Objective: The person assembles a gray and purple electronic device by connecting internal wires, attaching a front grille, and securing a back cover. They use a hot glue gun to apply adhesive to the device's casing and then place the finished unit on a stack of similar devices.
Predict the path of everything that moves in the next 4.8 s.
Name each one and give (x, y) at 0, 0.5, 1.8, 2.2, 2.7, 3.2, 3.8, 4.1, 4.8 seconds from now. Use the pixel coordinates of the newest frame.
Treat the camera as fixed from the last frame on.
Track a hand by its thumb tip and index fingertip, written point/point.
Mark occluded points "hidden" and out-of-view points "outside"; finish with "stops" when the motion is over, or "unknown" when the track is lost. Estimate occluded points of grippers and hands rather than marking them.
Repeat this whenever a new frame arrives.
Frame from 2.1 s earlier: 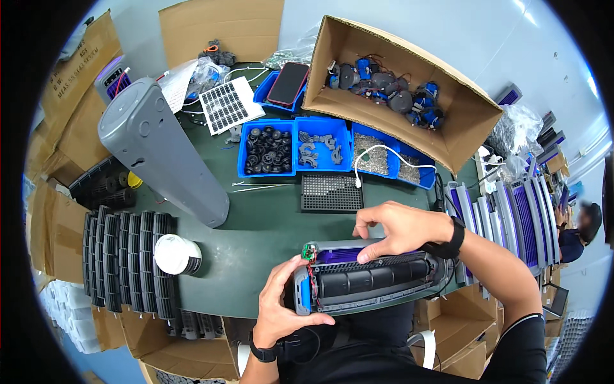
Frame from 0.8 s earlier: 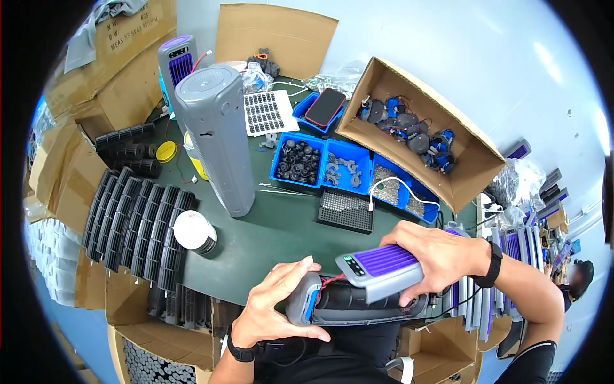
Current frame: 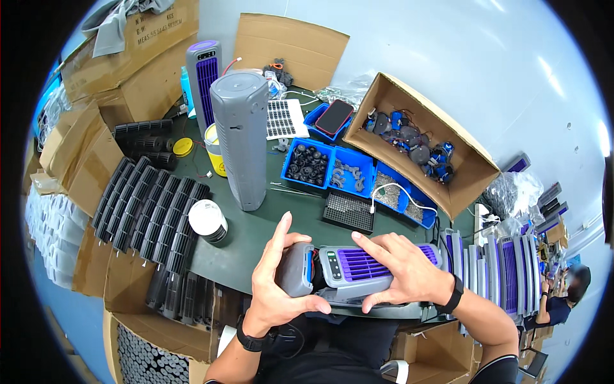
gray tower fan body: (350, 292) (347, 283) (333, 287) (332, 276) (345, 288) (350, 306) (357, 302) (355, 309) (363, 299)
purple front grille panel: (379, 264) (367, 267) (340, 276) (346, 260) hidden hidden hidden hidden hidden
left hand: (335, 315)/(284, 216) (351, 317)/(305, 211) (300, 274)/(294, 250) (312, 251)/(309, 218) (260, 245)/(260, 209) (270, 270)/(262, 243) (289, 281)/(280, 243) (290, 293)/(281, 260) (344, 320)/(360, 274)
right hand: (364, 315)/(356, 233) (352, 323)/(355, 234) (362, 333)/(372, 265) (364, 326)/(365, 267) (382, 353)/(413, 286) (389, 352)/(417, 299) (394, 348)/(419, 298) (397, 351)/(416, 304) (399, 335)/(412, 283)

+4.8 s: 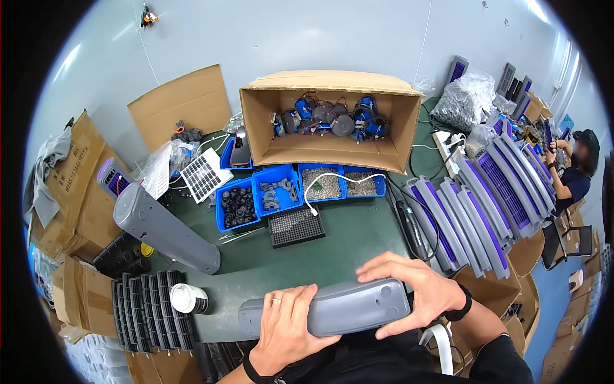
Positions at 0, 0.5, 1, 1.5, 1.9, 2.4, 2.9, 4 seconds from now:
gray tower fan body: (328, 310) (319, 295) (306, 310) (316, 286) (321, 297) (318, 302) (311, 301) (321, 303)
purple front grille panel: hidden (328, 275) (300, 291) (318, 308) (321, 323) (313, 329) (312, 323) (312, 279)
left hand: (333, 330)/(315, 288) (326, 312)/(318, 277) (219, 284)/(224, 270) (253, 312)/(227, 267) (264, 326)/(229, 278) (249, 331)/(225, 285) (247, 322)/(222, 283) (238, 325)/(232, 289)
right hand: (379, 331)/(365, 278) (377, 319)/(366, 263) (366, 334)/(366, 291) (389, 297)/(395, 256) (393, 312)/(395, 273) (387, 325)/(395, 281) (368, 322)/(377, 282) (410, 319)/(391, 257)

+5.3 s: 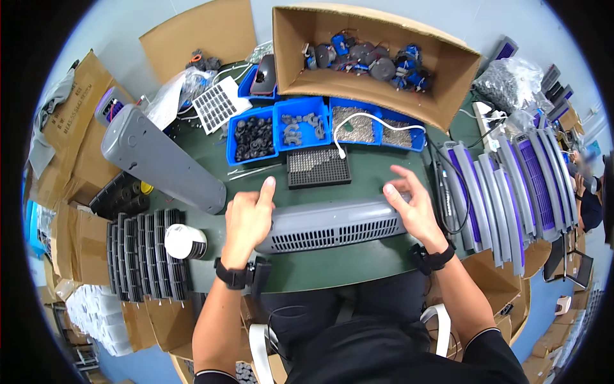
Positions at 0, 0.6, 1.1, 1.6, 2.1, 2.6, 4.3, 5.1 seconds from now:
gray tower fan body: (331, 226) (327, 220) (346, 223) stops
handful of small screws: hidden hidden hidden hidden hidden hidden (349, 134) (370, 265)
left hand: (270, 179)/(268, 210) (263, 181)/(262, 200) (299, 181)/(285, 184) (351, 142)/(344, 139) (345, 135)/(349, 133) (344, 135)/(348, 134) (349, 138)/(350, 135) (362, 268)/(363, 257)
right hand: (384, 189)/(393, 167) (376, 180)/(386, 161) (398, 234)/(428, 201) (385, 249)/(391, 250) stops

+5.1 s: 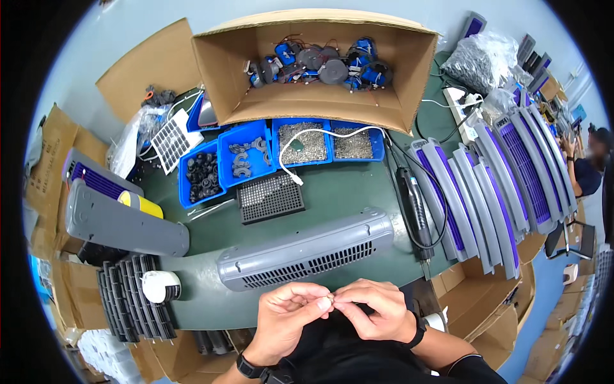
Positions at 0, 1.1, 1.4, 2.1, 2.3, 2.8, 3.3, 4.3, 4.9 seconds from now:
handful of small screws: (331, 299) (324, 296) (328, 298) (316, 304) (313, 303) (303, 304) (293, 314) (254, 312) (237, 321)
left hand: (323, 302)/(323, 291) (318, 297)/(321, 290) (322, 302)/(323, 293) (315, 305)/(310, 295) (311, 303)/(308, 295) (297, 304)/(300, 295) (291, 314)/(290, 295) (250, 308)/(247, 297) (231, 321)/(237, 299)
right hand: (336, 303)/(338, 297) (379, 257)/(383, 254) (363, 277)/(368, 268) (321, 307)/(318, 302) (318, 305)/(314, 301) (323, 276)/(321, 275) (299, 316)/(296, 313) (270, 289)/(266, 289) (244, 325)/(235, 316)

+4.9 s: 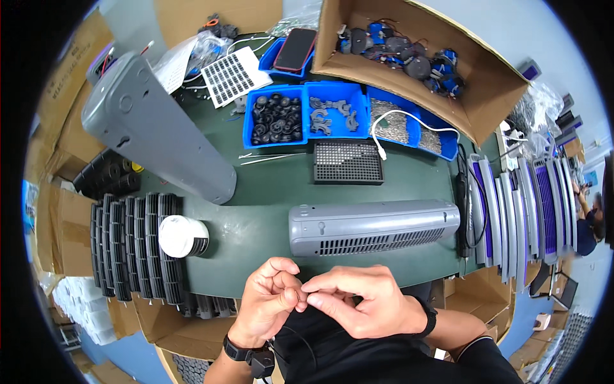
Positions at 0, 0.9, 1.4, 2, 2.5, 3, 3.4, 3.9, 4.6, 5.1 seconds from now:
handful of small screws: (300, 293) (407, 231) (368, 179) (380, 190) (389, 187) (374, 184) (371, 185) hidden hidden hidden
left hand: (290, 292)/(294, 266) (407, 222)/(398, 203) (365, 175)/(369, 167) (379, 186)/(377, 171) (387, 186)/(385, 167) (370, 180)/(368, 161) (366, 184)/(364, 154) (303, 200)/(321, 168) (301, 208)/(337, 181) (314, 201)/(335, 167)
right hand: (314, 299)/(307, 287) (418, 235)/(420, 227) (438, 205)/(440, 200) (429, 204)/(431, 196) (399, 190)/(398, 186) (382, 188)/(383, 181) (385, 180)/(389, 175) (393, 206)/(388, 207) (431, 231)/(430, 218) (451, 246)/(453, 240)

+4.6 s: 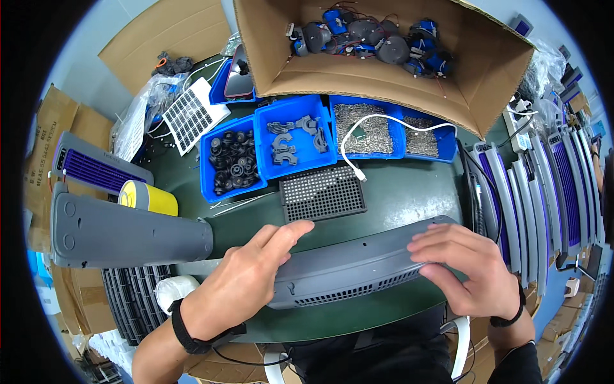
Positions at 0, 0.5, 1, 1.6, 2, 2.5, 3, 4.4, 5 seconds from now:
gray tower fan body: (360, 264) (360, 264) (360, 264) (379, 248) (379, 249) (390, 249) (389, 251) (410, 271) (386, 273)
black electric screwdriver: (476, 211) (476, 211) (476, 211) (480, 214) (486, 234) (555, 271) (539, 268) (554, 321) (498, 279)
left hand: (273, 261)/(305, 227) (284, 253)/(299, 211) (361, 121)/(345, 37) (363, 286)/(337, 233) (368, 288)/(340, 233) (381, 283)/(353, 230) (379, 283)/(354, 231) (413, 284)/(397, 236) (356, 285)/(342, 258)
right hand: (423, 272)/(420, 258) (453, 276)/(454, 272) (476, 283)/(480, 278) (454, 247)/(478, 218) (469, 265)/(478, 231) (514, 261)/(530, 243) (498, 258)/(511, 224) (495, 321)/(516, 293) (432, 275)/(452, 261)

